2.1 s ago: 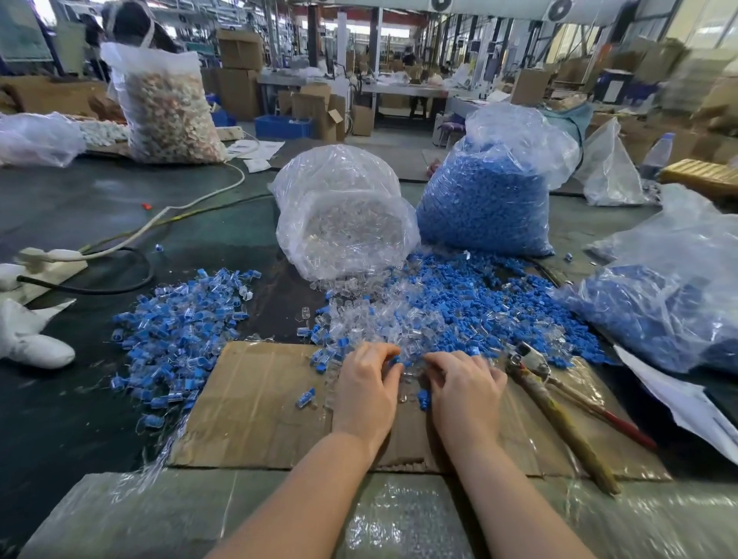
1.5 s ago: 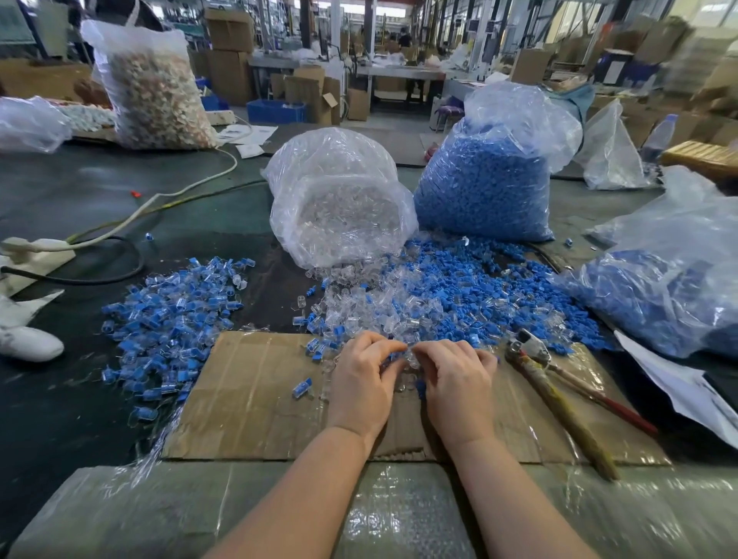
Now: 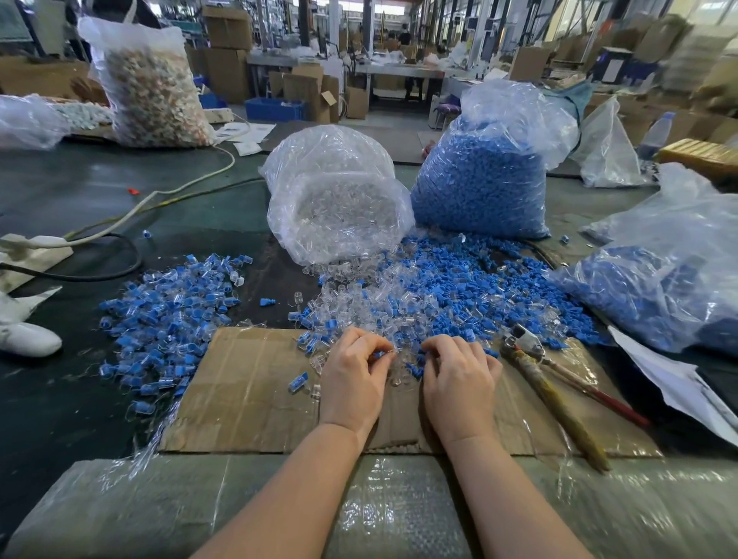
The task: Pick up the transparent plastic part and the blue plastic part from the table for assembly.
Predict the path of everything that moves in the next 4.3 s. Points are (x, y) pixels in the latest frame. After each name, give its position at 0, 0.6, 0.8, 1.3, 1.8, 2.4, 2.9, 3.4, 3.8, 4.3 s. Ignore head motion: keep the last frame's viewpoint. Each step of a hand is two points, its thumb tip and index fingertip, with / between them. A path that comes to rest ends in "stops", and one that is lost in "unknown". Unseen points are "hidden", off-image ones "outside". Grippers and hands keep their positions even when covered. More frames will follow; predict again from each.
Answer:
small blue and clear plastic parts: (378, 355) (377, 352) (379, 356) (378, 356) (386, 351) (387, 359) (399, 348) (401, 355) (394, 352) (394, 355)
left hand: (393, 352)/(393, 347) (389, 348)/(390, 348) (393, 352)/(393, 350) (391, 349)/(387, 353) (390, 348)/(390, 351) (399, 359)/(397, 358) (390, 351)/(396, 330) (397, 355)/(406, 344) (385, 352)/(397, 339) (393, 351)/(400, 345)
right hand: (428, 360)/(423, 352) (410, 368)/(411, 367) (409, 367)/(413, 365) (417, 353)/(414, 348) (416, 355)/(410, 353) (418, 352)/(416, 352) (414, 356)/(411, 352) (407, 364)/(408, 359) (405, 363)/(402, 348) (396, 358)/(394, 351)

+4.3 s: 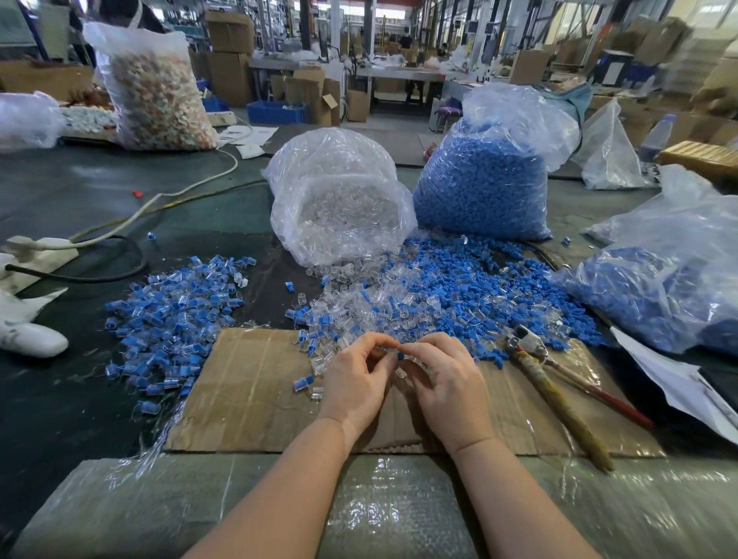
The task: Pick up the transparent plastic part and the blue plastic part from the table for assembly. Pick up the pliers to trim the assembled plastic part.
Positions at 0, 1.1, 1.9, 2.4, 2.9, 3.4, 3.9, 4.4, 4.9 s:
pliers with red and yellow handles: (567, 388) (552, 372) (443, 359) (435, 363) (436, 364) (477, 335) (530, 358) (541, 367) (541, 367)
small blue and clear plastic parts: (398, 355) (377, 339) (389, 312) (381, 315) (381, 316) (316, 302) (287, 320) (259, 339) (259, 339)
left hand: (397, 351)/(404, 345) (388, 340)/(393, 333) (387, 313)/(390, 307) (375, 312)/(379, 306) (375, 315)/(379, 309) (321, 300)/(320, 294) (268, 320)/(268, 306) (470, 403)/(463, 381) (416, 355)/(416, 357)
right hand: (400, 358)/(398, 351) (530, 372)/(572, 362) (421, 329)/(437, 366) (423, 381)/(422, 375) (425, 373)/(424, 371) (459, 354)/(465, 345) (502, 358)/(541, 351) (483, 344)/(496, 330) (454, 351)/(443, 349)

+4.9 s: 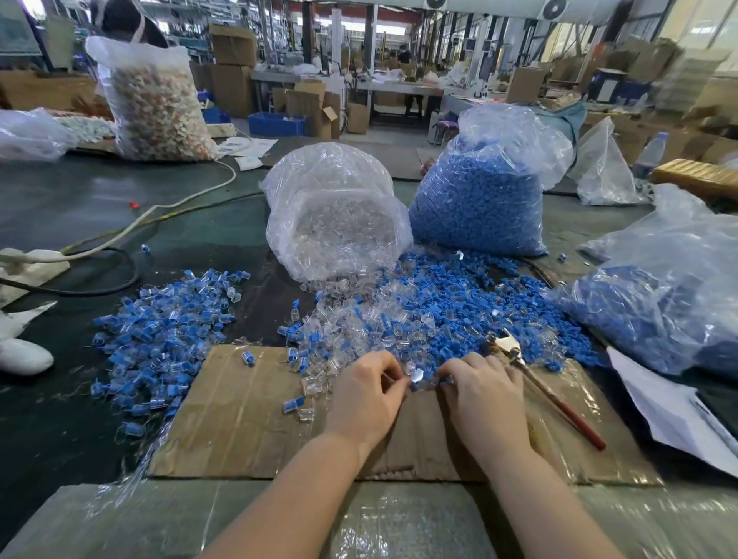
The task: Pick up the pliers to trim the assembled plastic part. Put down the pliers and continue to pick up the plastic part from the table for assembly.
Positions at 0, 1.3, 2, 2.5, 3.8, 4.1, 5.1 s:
small blue and clear plastic parts: (390, 378) (400, 373) (391, 373) (387, 373) (399, 365) (402, 370) (402, 372)
left hand: (408, 375)/(408, 378) (412, 376)/(412, 354) (387, 366)/(398, 359) (399, 368)/(404, 366) (396, 369)/(398, 368) (395, 369)/(400, 368) (397, 371)/(408, 363)
right hand: (447, 372)/(436, 368) (436, 366)/(428, 359) (409, 388)/(415, 382) (435, 379)/(427, 374) (424, 380)/(411, 359) (411, 377)/(412, 377) (396, 381)/(402, 367)

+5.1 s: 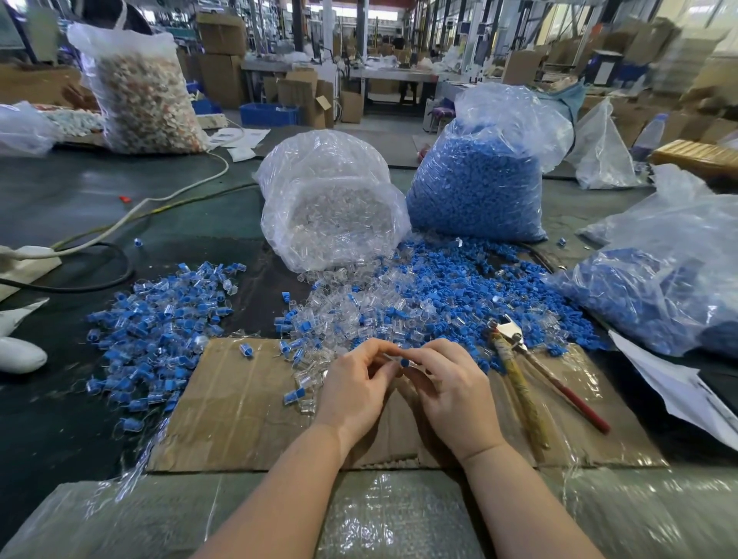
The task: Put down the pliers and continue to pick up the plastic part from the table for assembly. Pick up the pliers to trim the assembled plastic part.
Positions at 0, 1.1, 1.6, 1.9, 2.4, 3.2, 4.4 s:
pliers with red and yellow handles: (532, 377) (496, 351) (429, 371) (430, 369) (430, 371) (433, 367) (511, 357)
small blue and clear plastic parts: (404, 361) (376, 337) (374, 317) (372, 317) (373, 320) (374, 322) hidden
left hand: (398, 359)/(409, 351) (385, 338)/(389, 334) (369, 319)/(372, 316) (365, 319)/(368, 314) (368, 319)/(374, 316) (367, 322)/(373, 318) (361, 390)/(328, 346)
right hand: (397, 369)/(403, 355) (475, 350)/(493, 357) (413, 370)/(422, 384) (420, 391)/(425, 389) (439, 402)/(422, 390) (423, 389)/(401, 369) (465, 357)/(492, 332)

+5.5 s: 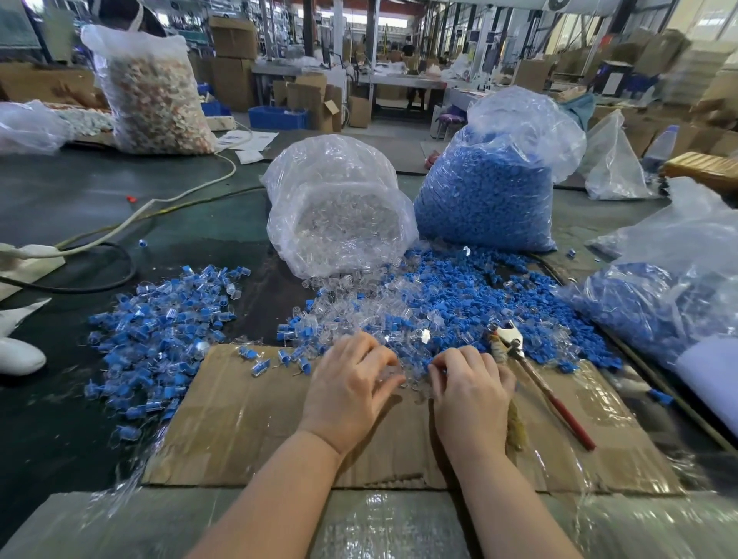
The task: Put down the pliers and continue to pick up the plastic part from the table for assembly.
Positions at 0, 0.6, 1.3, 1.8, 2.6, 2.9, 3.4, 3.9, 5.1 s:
left hand: (401, 381)/(390, 369) (432, 401)/(424, 381) (394, 367)/(402, 349) (392, 374)/(399, 346) (386, 365)/(394, 351) (394, 376)/(400, 359) (379, 378)/(400, 370) (382, 373)/(388, 349) (387, 370)/(397, 360)
right hand: (434, 372)/(440, 376) (439, 363)/(441, 368) (430, 373)/(434, 376) (427, 372)/(431, 375) (424, 366)/(428, 371) (418, 366)/(425, 376) (420, 370)/(425, 380) (416, 374)/(422, 384) (403, 377)/(410, 371)

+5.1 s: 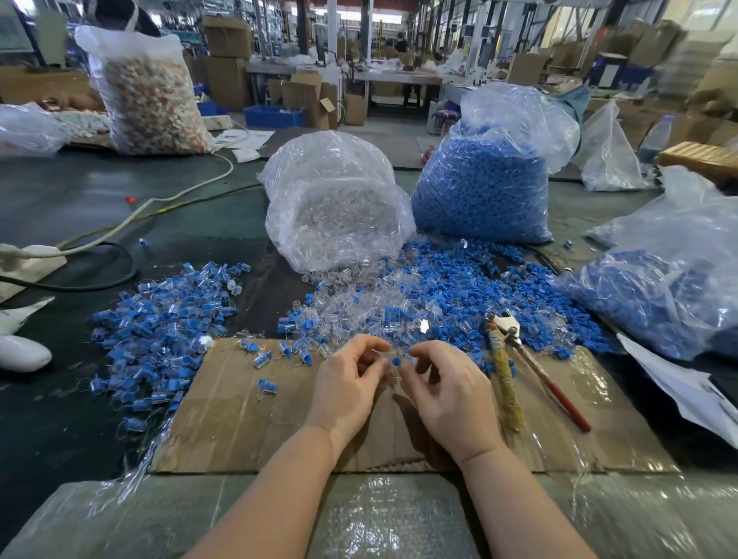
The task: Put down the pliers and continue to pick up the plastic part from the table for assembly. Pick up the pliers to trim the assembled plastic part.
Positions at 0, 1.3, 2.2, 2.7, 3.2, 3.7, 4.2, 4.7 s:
pliers with red and yellow handles: (524, 371) (516, 359) (413, 373) (413, 376) (412, 381) (410, 374) (515, 354) (518, 357)
small blue and clear plastic parts: (395, 360) (381, 347) (361, 320) (356, 323) (359, 326) (357, 326) hidden hidden
left hand: (386, 359)/(396, 349) (387, 348)/(389, 342) (355, 323)/(357, 320) (349, 327)/(350, 324) (352, 334)/(354, 329) (349, 326)/(353, 323) (243, 332)/(249, 323) (370, 343)/(373, 333)
right hand: (402, 365)/(409, 359) (501, 372)/(530, 364) (425, 400)/(413, 387) (421, 408)/(400, 389) (413, 418)/(403, 401) (408, 411)/(394, 390) (486, 356)/(528, 350) (488, 350)/(532, 335)

